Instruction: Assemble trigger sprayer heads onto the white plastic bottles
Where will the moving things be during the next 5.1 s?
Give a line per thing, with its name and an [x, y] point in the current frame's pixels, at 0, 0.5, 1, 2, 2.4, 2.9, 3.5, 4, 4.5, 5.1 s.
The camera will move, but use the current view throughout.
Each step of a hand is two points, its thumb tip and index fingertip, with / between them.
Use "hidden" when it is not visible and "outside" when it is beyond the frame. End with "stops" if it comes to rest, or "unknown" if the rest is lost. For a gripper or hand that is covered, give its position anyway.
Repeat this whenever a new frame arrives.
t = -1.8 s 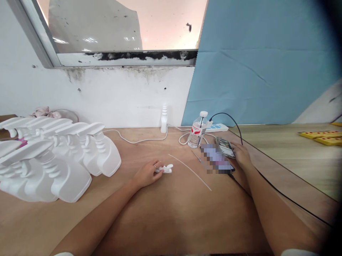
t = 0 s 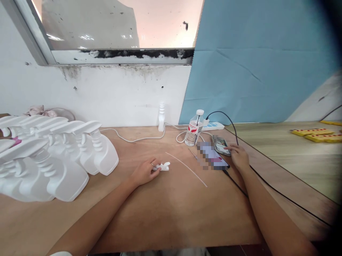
white trigger sprayer head: [164, 166] [163, 166] [163, 166] [160, 166] [160, 166] [160, 165] [158, 166] [156, 167] [157, 163] [157, 164]
thin white dip tube: [188, 167] [188, 167] [188, 167] [170, 146] [166, 140] [160, 140] [160, 141] [154, 142] stops

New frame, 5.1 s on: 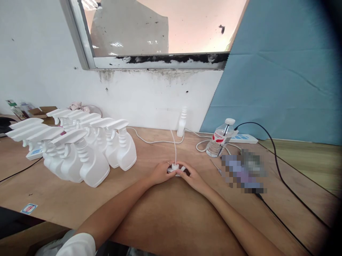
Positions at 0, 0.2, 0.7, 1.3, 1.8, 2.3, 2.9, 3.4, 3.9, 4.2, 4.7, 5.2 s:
white trigger sprayer head: [176, 169] [176, 165] [194, 158] [200, 155] [214, 155] [240, 154] [284, 158] [267, 153] [228, 138] [203, 134] [192, 132] [188, 130]
thin white dip tube: [175, 145] [171, 143] [188, 141] [191, 138] [188, 153] [204, 159] [234, 145] [230, 151] hidden hidden hidden hidden
white plastic bottle: [182, 124] [182, 124] [182, 124] [183, 120] [172, 140] [172, 147] [177, 150] [185, 156] [187, 159] [184, 164] [183, 163] [181, 164]
left hand: [178, 171]/[179, 166] [177, 167]/[176, 162] [174, 151]/[180, 148] [185, 136]/[185, 130] [166, 149]/[165, 139] [162, 156]/[162, 142] [164, 158]/[167, 146] [165, 160]/[171, 151] [173, 167]/[175, 153] [176, 173]/[173, 157] [177, 176]/[174, 159] [178, 167]/[175, 151]
right hand: [178, 170]/[175, 164] [178, 170]/[178, 160] [199, 158]/[200, 158] [205, 155]/[204, 153] [219, 154]/[218, 152] [246, 152]/[240, 150] [297, 152]/[280, 158] [276, 151]/[269, 147] [225, 146]/[227, 135] [202, 142]/[200, 132] [193, 142]/[186, 139] [187, 141]/[183, 135]

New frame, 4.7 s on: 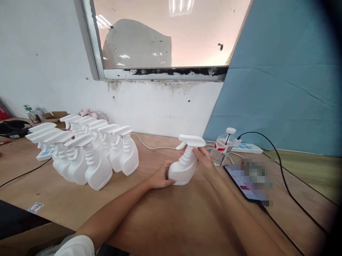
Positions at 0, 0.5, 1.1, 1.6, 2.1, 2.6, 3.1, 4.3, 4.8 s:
white trigger sprayer head: [191, 141] [188, 138] [190, 138] [190, 139] [191, 139] [191, 139] [192, 140] [189, 158] [103, 145]
white plastic bottle: [182, 169] [181, 170] [180, 171] [180, 171] [180, 171] [181, 172] [181, 173] [180, 188] [111, 178]
left hand: [178, 184]/[175, 166] [178, 174]/[176, 159] [185, 135]/[186, 134] [186, 137]/[187, 134] [186, 137]/[188, 135] [186, 137]/[187, 135] [188, 137]/[188, 135] [192, 163]/[193, 153] [115, 151]/[115, 140]
right hand: [192, 150]/[186, 147] [187, 149]/[183, 143] [185, 148]/[184, 141] [183, 146]/[185, 139] [184, 147]/[184, 143] [184, 147]/[186, 142] [184, 145]/[187, 140] [172, 168]/[170, 160] [180, 184]/[176, 175]

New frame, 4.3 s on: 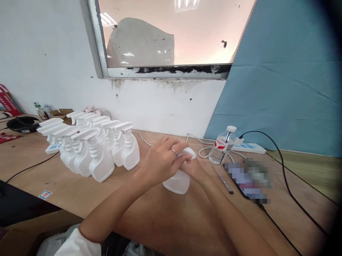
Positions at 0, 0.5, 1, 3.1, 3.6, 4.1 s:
white trigger sprayer head: [187, 153] [107, 139] [99, 136] [90, 137] stops
white plastic bottle: [177, 181] [113, 169] [108, 167] [105, 167] stops
left hand: [188, 155]/[189, 147] [117, 144]/[117, 134] [109, 137]/[105, 129] unknown
right hand: [170, 161]/[169, 154] [178, 178]/[175, 170] [178, 181]/[173, 172] [178, 181]/[172, 174] stops

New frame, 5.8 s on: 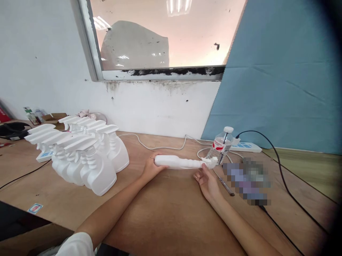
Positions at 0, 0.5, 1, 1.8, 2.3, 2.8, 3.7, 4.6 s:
white plastic bottle: [175, 162] [176, 172] [171, 172] [170, 171] [168, 172] [168, 170] [161, 176] [180, 129]
white trigger sprayer head: [211, 163] [207, 163] [203, 164] [205, 166] [210, 177] [244, 159] [212, 159] [193, 171]
thin white dip tube: hidden hidden hidden hidden hidden [215, 174] [230, 206] hidden
left hand: [168, 167]/[163, 155] [168, 169]/[162, 164] [163, 163]/[158, 164] [158, 160]/[156, 164] [156, 157]/[160, 162] [149, 150]/[154, 155] [161, 179]/[163, 166] [183, 139]/[177, 133]
right hand: [202, 166]/[202, 167] [201, 165]/[202, 164] [197, 167]/[199, 165] [196, 168]/[195, 166] [201, 181]/[203, 171] [240, 162]/[239, 158] [216, 163]/[217, 167] [196, 175]/[194, 171]

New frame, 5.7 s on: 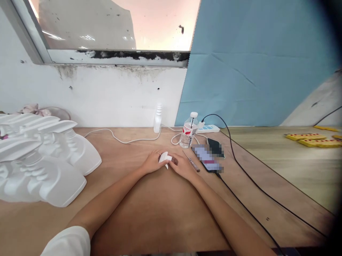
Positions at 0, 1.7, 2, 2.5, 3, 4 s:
white trigger sprayer head: [165, 158] [148, 159] [149, 159] [152, 161] [152, 161] hidden
slim gray pen-like tool: [193, 164] hidden [179, 156] [172, 168] [173, 166] [162, 180]
left hand: [169, 160]/[167, 152] [152, 148]/[149, 153] [152, 147]/[149, 152] [155, 149]/[154, 153] [154, 148]/[153, 155] unknown

